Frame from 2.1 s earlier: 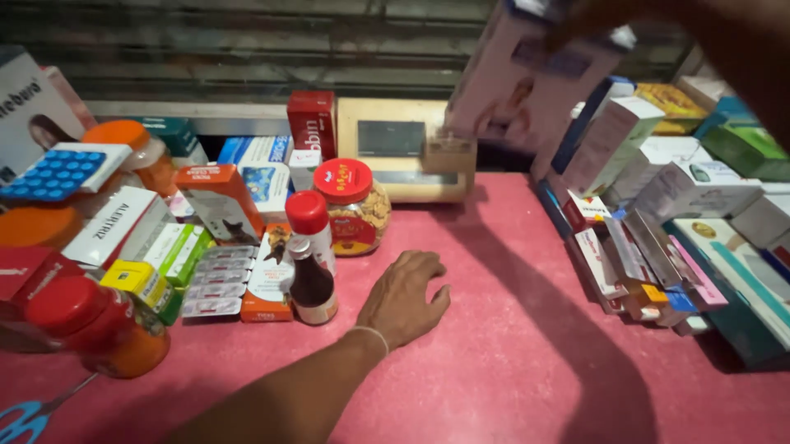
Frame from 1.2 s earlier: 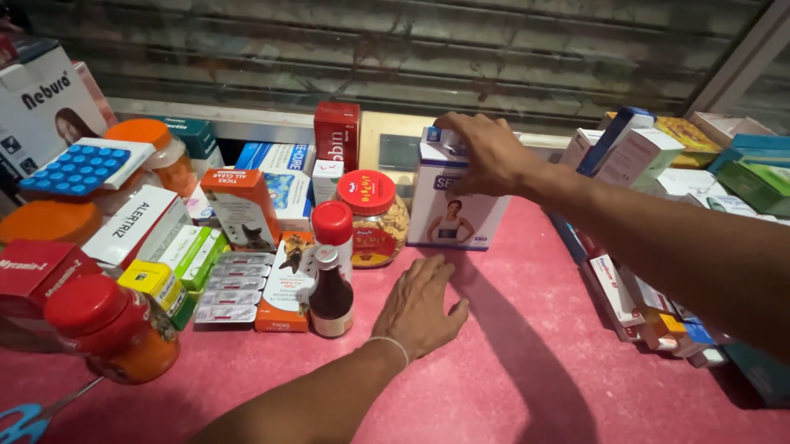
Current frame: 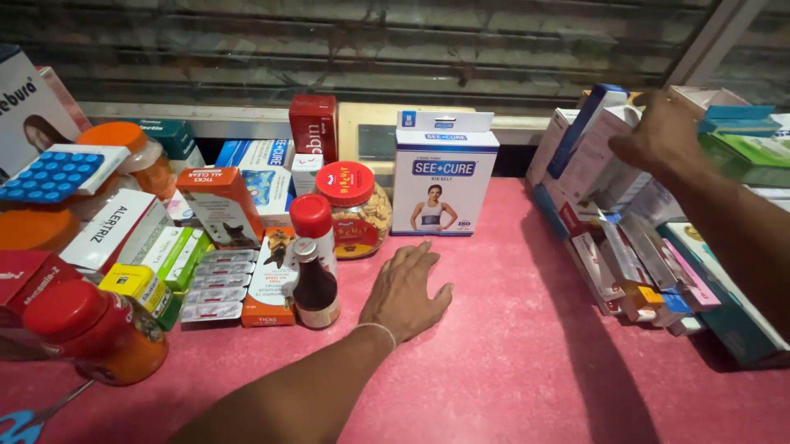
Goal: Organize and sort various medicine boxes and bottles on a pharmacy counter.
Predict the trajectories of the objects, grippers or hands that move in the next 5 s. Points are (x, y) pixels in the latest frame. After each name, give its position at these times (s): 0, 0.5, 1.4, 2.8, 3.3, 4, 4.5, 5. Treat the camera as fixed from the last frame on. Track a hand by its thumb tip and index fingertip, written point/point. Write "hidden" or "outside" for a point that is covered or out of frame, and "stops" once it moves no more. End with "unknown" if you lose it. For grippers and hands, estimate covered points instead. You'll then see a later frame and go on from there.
white and green medicine carton: (605, 154) (616, 162) (448, 250) (413, 216) stops
slim clear pink packet: (650, 250) (650, 250) (650, 250) (650, 250) (650, 250) (650, 249) (654, 228) (410, 309)
left hand: (449, 290)/(434, 256) (440, 313)/(431, 287) (417, 320)/(394, 338) (410, 340)/(388, 355) (412, 338)/(391, 354) (416, 339)/(395, 354) (420, 340)/(398, 356) (397, 372)/(380, 377)
right hand: (611, 146)/(644, 110) (609, 138)/(660, 94) (438, 269)/(471, 204) (421, 246)/(430, 180) (413, 247)/(433, 179) (633, 263)/(680, 250) (647, 241)/(687, 232) (411, 307)/(421, 290)

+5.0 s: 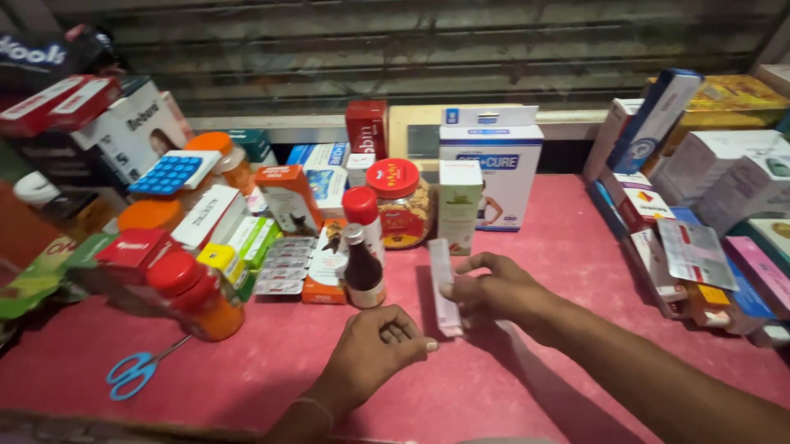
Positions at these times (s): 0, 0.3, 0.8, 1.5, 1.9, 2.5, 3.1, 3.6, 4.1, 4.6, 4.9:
slim clear pink packet: (444, 287) (394, 279) (387, 276) (389, 276) (398, 281) stops
silver blister strip with red print: (696, 254) (696, 254) (696, 254) (636, 243) (433, 278) (436, 290) stops
small white box with red lettering: (657, 265) (657, 265) (657, 265) (657, 265) (657, 265) (657, 265) (644, 259) (605, 279) (467, 278) (469, 285) (469, 285)
small white and orange box: (707, 300) (707, 300) (707, 300) (707, 300) (707, 300) hidden hidden (627, 274) (481, 265) (493, 274) (489, 284)
left hand: (430, 341)/(416, 345) (401, 336)/(383, 341) (408, 336)/(405, 302) (392, 329)/(393, 292) (396, 322)/(383, 293) (402, 329)/(385, 288) (405, 332)/(388, 294) stops
right hand: (446, 287)/(458, 275) (398, 289)/(416, 270) (485, 290)/(486, 260) (614, 264)/(680, 261) (418, 301)/(464, 277) (618, 290)/(665, 261) (642, 288)/(657, 267) (599, 297)/(616, 281) (461, 302)/(480, 276) (493, 289)/(494, 271) (481, 297)/(497, 268)

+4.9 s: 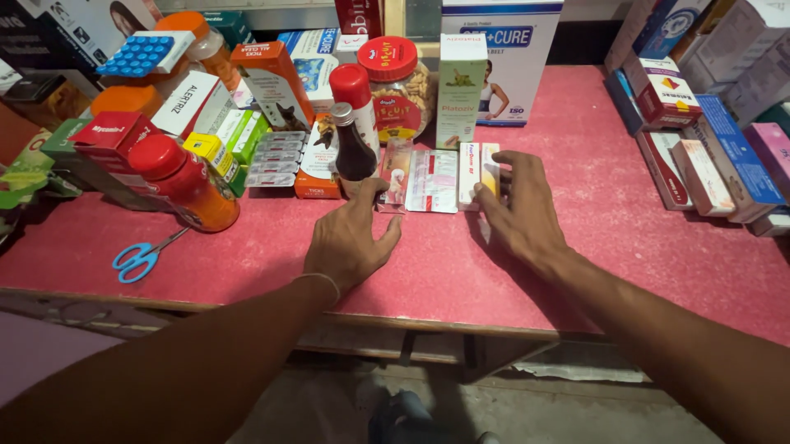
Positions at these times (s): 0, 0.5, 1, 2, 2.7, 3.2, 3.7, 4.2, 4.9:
red and white Ketomac box: (662, 92) (662, 92) (649, 88) (718, 91) (577, 133) (541, 111) (499, 93) (506, 89) (498, 95)
right hand: (481, 186)/(500, 156) (517, 181)/(536, 154) (641, 128)/(661, 111) (715, 99)/(743, 92) (595, 118)/(616, 84) (555, 99)/(563, 52) (504, 79)/(508, 37) (503, 68)/(513, 24) (487, 80)/(518, 44)

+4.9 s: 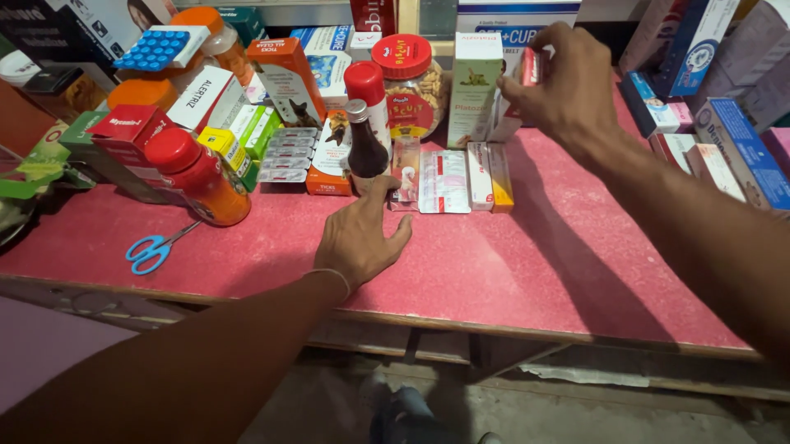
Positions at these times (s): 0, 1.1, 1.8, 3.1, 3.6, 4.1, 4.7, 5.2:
pair of light blue medicine boxes: (644, 104) (644, 104) (626, 102) (588, 124) (605, 119) (651, 193) (605, 262) (576, 269)
blue, white and yellow toothpaste box: (743, 150) (743, 150) (743, 150) (743, 150) (743, 150) (743, 150) (740, 153) (774, 168)
left hand: (409, 221)/(392, 183) (408, 223)/(391, 184) (412, 222)/(396, 182) (412, 221)/(395, 181) (413, 217)/(396, 178) (437, 212)/(415, 177) (554, 238)/(542, 233) (527, 250)/(526, 254)
right hand: (505, 80)/(538, 45) (609, 133)/(639, 104) (619, 139)/(626, 125) (573, 138)/(605, 136) (609, 131)/(616, 139) (668, 196)/(664, 194) (731, 176)/(773, 156) (730, 126)/(732, 81)

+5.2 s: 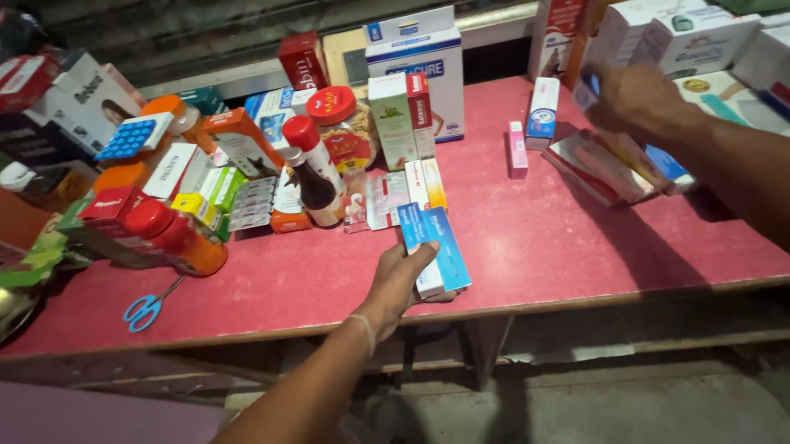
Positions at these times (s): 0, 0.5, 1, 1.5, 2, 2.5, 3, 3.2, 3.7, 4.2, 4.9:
pair of light blue medicine boxes: (433, 249) (438, 249) (443, 250) (455, 226) (432, 232) (428, 230) (427, 229) (426, 229) (427, 226) (416, 221) (389, 225)
blue, white and yellow toothpaste box: (632, 138) (585, 169) (595, 165) (574, 175) (550, 176) (551, 176) (551, 178) (550, 175) (466, 204) (462, 227) (450, 216)
left hand: (434, 244)/(443, 248) (438, 245)/(444, 250) (442, 243)/(449, 248) (466, 228)/(461, 213) (446, 234)/(432, 220) (444, 234)/(432, 229) (443, 233)/(430, 227) (441, 232)/(428, 230) (439, 226)/(429, 217) (456, 252)/(423, 212) (406, 229)/(401, 227)
right hand: (593, 110)/(587, 74) (578, 158)/(588, 104) (588, 151)/(610, 97) (559, 184)/(594, 112) (545, 181)/(573, 114) (541, 180)/(572, 118) (541, 181)/(572, 120) (537, 179)/(571, 110) (450, 203)/(469, 125) (463, 191)/(469, 165) (447, 248)/(466, 229)

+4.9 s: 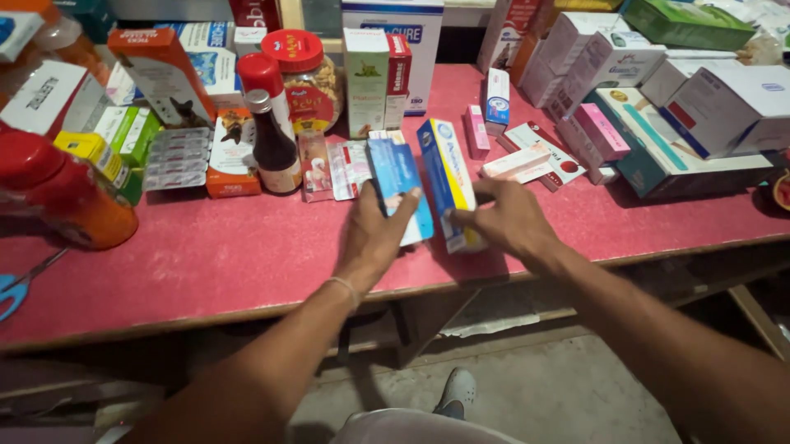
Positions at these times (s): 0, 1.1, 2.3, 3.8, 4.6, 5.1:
pair of light blue medicine boxes: (400, 187) (368, 196) (356, 167) (365, 166) stops
blue, white and yellow toothpaste box: (449, 185) (428, 151) stops
left hand: (420, 192)/(402, 193) (384, 196)/(370, 198) (350, 202)/(336, 185) (360, 198)/(343, 225) (367, 197)/(354, 220) (460, 198)/(447, 211)
right hand: (448, 216)/(460, 200) (430, 198)/(438, 158) (370, 206)/(369, 173) (493, 221)/(488, 224) (494, 223)/(490, 227) (497, 217)/(489, 222)

